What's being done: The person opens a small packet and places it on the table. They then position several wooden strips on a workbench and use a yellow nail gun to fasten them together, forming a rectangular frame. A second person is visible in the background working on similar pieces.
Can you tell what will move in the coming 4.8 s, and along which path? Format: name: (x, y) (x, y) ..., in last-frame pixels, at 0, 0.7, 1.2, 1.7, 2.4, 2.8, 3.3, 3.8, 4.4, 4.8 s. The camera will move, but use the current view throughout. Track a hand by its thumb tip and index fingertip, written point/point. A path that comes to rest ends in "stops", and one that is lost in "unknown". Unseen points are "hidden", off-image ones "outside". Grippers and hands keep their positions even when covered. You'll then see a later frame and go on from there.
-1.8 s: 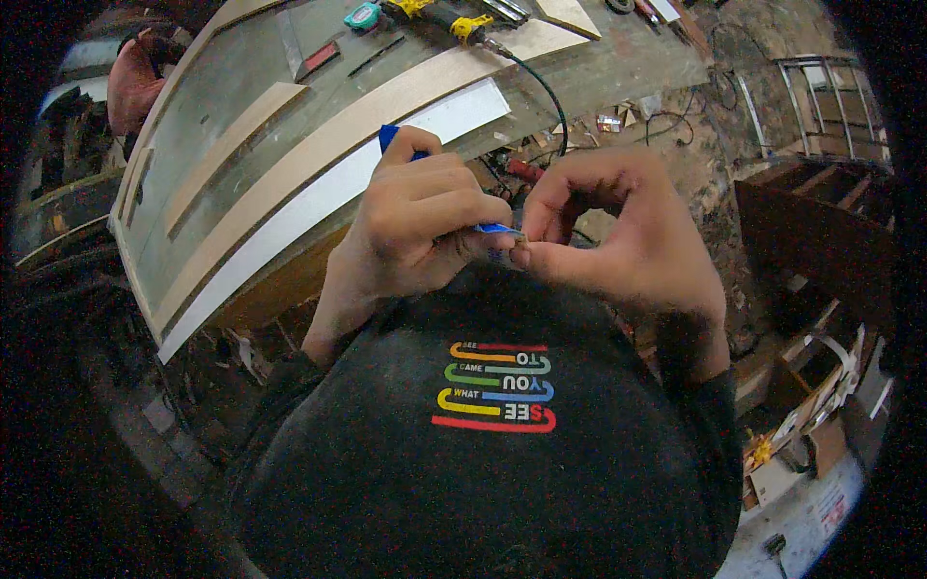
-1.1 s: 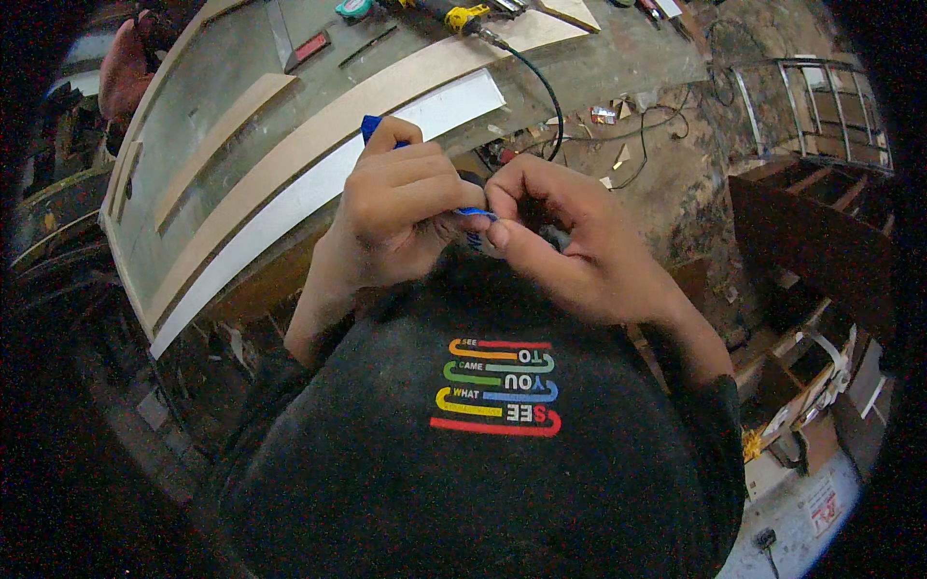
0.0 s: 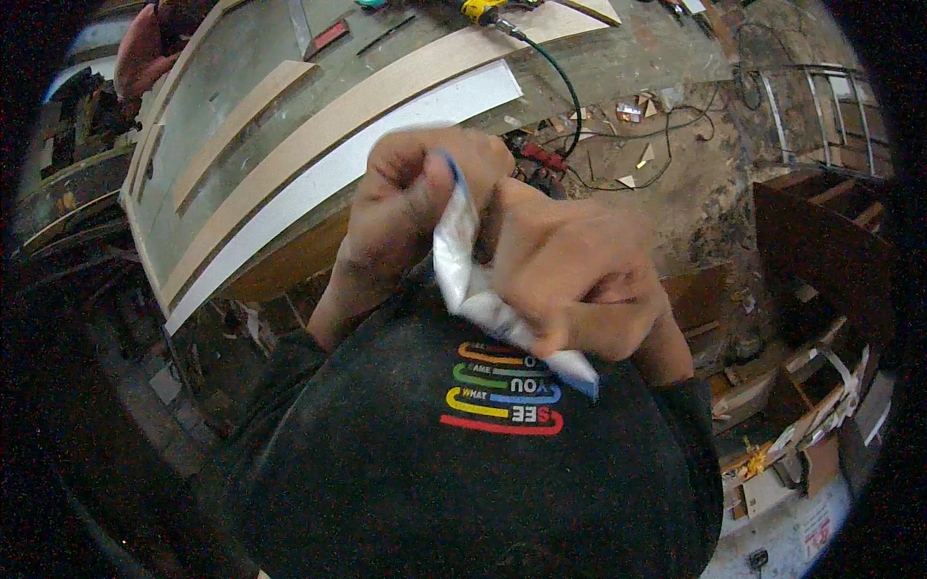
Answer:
blue and white glue packet: (478, 297) (523, 248) (508, 261) (504, 249) (505, 218) (483, 197) (458, 176) (517, 171) (463, 179) (465, 181)
left hand: (436, 173)/(476, 220) (515, 249)/(505, 225) (511, 276)/(478, 239) (500, 254)/(473, 229) (483, 168)/(466, 159) (498, 201)/(472, 178) (446, 159)/(432, 156) (463, 165)/(457, 162) (493, 164)/(487, 162) (488, 161)/(488, 162)
right hand: (537, 368)/(527, 324) (514, 282)/(608, 206) (535, 277)/(568, 273) (537, 269)/(560, 278) (557, 242)/(607, 184) (514, 232)/(539, 165) (491, 188)/(501, 151) (488, 165)/(499, 149) (509, 172)/(516, 161) (516, 177)/(517, 168)

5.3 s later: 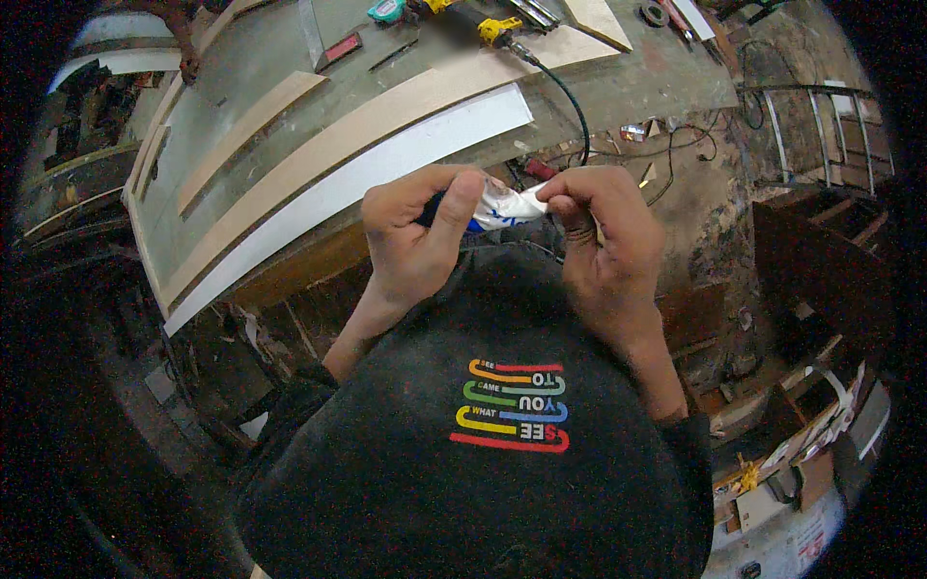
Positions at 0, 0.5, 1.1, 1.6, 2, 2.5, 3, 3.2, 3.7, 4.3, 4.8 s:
blue and white glue packet: (500, 208) (453, 207) (465, 227) (463, 211) (438, 239) (468, 230) (495, 228) (475, 212) (474, 237) (479, 234) (491, 184)
left hand: (475, 179)/(485, 184) (476, 195)/(466, 177) (459, 201)/(468, 183) (450, 206)/(453, 187) (440, 210)/(445, 191) (457, 233)/(452, 214) (485, 229)/(480, 220) (467, 220)/(466, 212) (460, 237)/(460, 233) (424, 276)/(422, 245) (506, 184)/(497, 173)
right hand: (552, 194)/(555, 185) (496, 240)/(504, 225) (489, 212)/(491, 202) (485, 191)/(488, 191) (484, 203)/(488, 199) (500, 240)/(477, 217) (514, 229)/(495, 212) (498, 223)/(482, 212) (469, 246)/(467, 235) (536, 211)/(527, 196) (515, 188)/(513, 176)

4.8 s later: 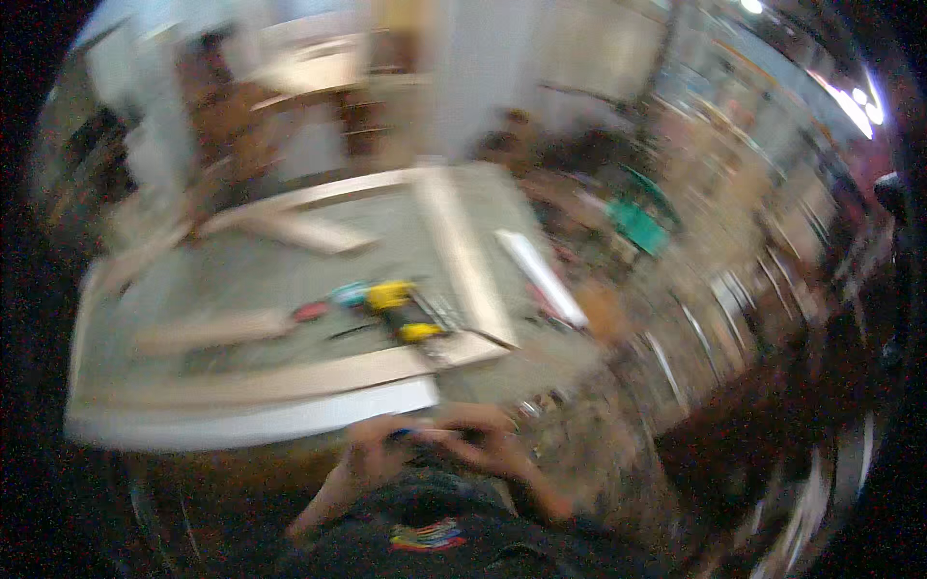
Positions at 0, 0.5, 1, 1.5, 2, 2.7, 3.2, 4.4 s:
blue and white glue packet: (413, 434) (422, 451) (426, 458) (406, 472) (420, 445) (431, 448) (407, 456) (402, 440)
left hand: (421, 435)/(417, 429) (419, 445)/(415, 441) (419, 458)/(424, 454) (407, 472)/(405, 467) (380, 429)/(374, 431) (403, 435)/(395, 433) (411, 458)/(390, 444) (383, 440)/(377, 432)
right hand: (426, 437)/(426, 430) (434, 447)/(442, 443) (432, 461)/(439, 456) (416, 478)/(418, 480) (454, 465)/(463, 460) (440, 451)/(450, 428) (392, 480)/(418, 455) (417, 455)/(421, 444)

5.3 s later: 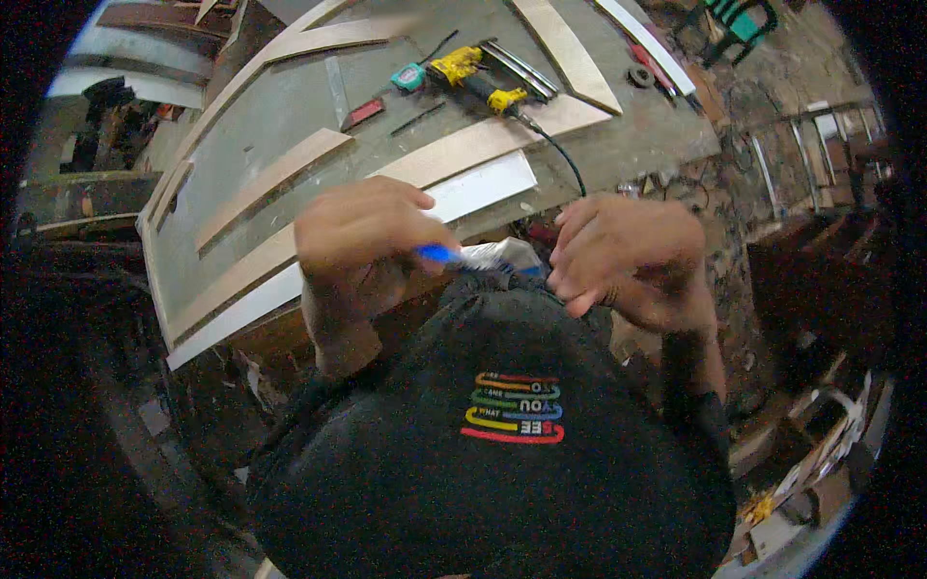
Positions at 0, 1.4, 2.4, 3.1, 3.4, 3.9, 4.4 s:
blue and white glue packet: (495, 259) (632, 300) (640, 302) (650, 286) (697, 291) (706, 286) (701, 243)
long mitred wooden strip: (287, 246) (287, 246) (287, 246) (287, 246) (287, 246) (287, 246) (391, 118)
left hand: (455, 249)/(440, 241) (536, 232)/(544, 230) (572, 237)/(580, 221) (557, 222)/(559, 201) (513, 206)/(482, 158) (512, 172)/(478, 130) (518, 171)/(490, 133)
right hand: (576, 297)/(576, 297) (596, 367)/(585, 249) (605, 345)/(581, 253) (689, 349)/(636, 256) (748, 347)/(711, 256) (768, 314)/(737, 228) (714, 232)/(713, 203)

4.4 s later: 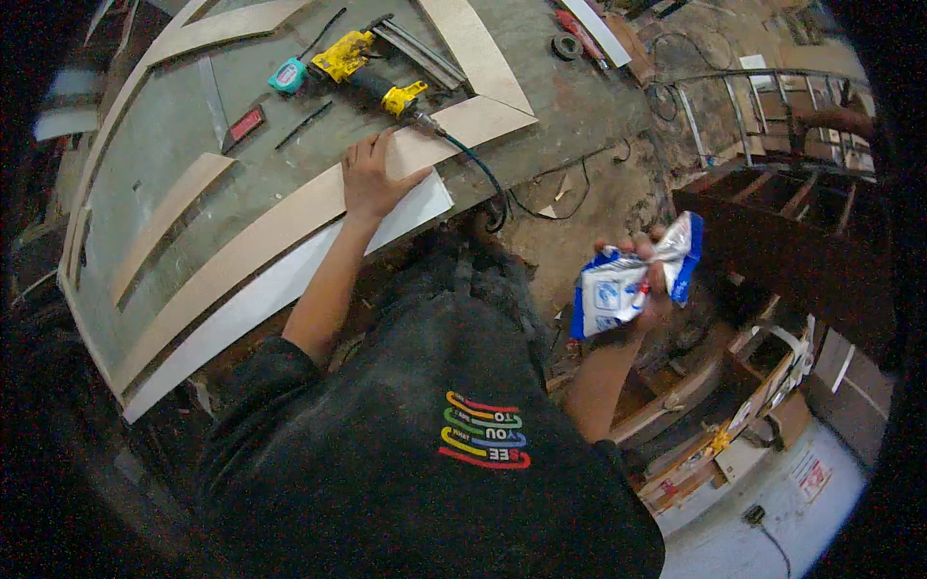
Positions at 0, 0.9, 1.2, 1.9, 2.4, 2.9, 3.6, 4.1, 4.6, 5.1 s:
blue and white glue packet: (637, 281) (628, 179) (606, 139) (546, 114) (533, 124) (527, 120) (538, 123) (561, 134) (558, 101) (554, 59)
long mitred wooden strip: (261, 234) (262, 238) (271, 232) (285, 232) (291, 228) (296, 233) (294, 239) (292, 239) (289, 242) (279, 233)
left hand: (425, 170)/(390, 130) (436, 165)/(396, 126) (433, 166)/(394, 123) (435, 186)/(402, 144) (424, 188)/(395, 143) (425, 196)/(398, 147) (418, 201)/(391, 152) (417, 201)/(390, 151) (421, 205)/(393, 156) (426, 184)/(394, 141)
right hand: (653, 273)/(654, 233) (645, 152)/(610, 139) (610, 122)/(585, 114) (528, 109)/(517, 111) (515, 125)/(513, 117) (505, 120)/(499, 120) (518, 131)/(512, 127) (548, 152)/(532, 143) (563, 122)/(561, 79) (548, 57)/(581, 21)

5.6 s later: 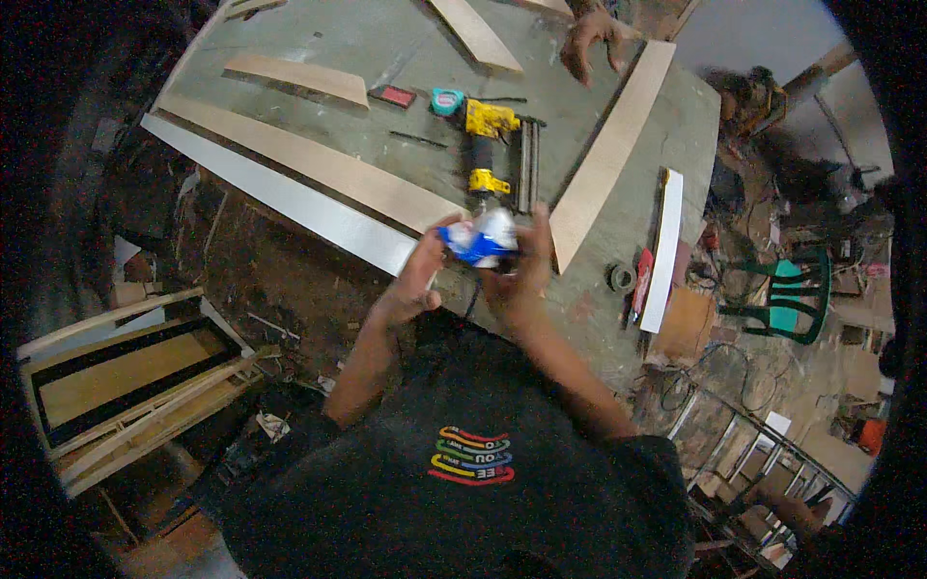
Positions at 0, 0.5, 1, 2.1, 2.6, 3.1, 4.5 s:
blue and white glue packet: (479, 240) (490, 123) (522, 79) outside hidden hidden hidden
left hand: (441, 295)/(446, 216) (466, 117)/(472, 119) (503, 61)/(511, 79) (420, 208)/(411, 183) stops
right hand: (476, 259)/(527, 210) (486, 216)/(545, 172) (561, 341)/(600, 329) (572, 310)/(581, 304) (570, 309)/(579, 302) (570, 308)/(578, 304) (579, 309)/(585, 305)

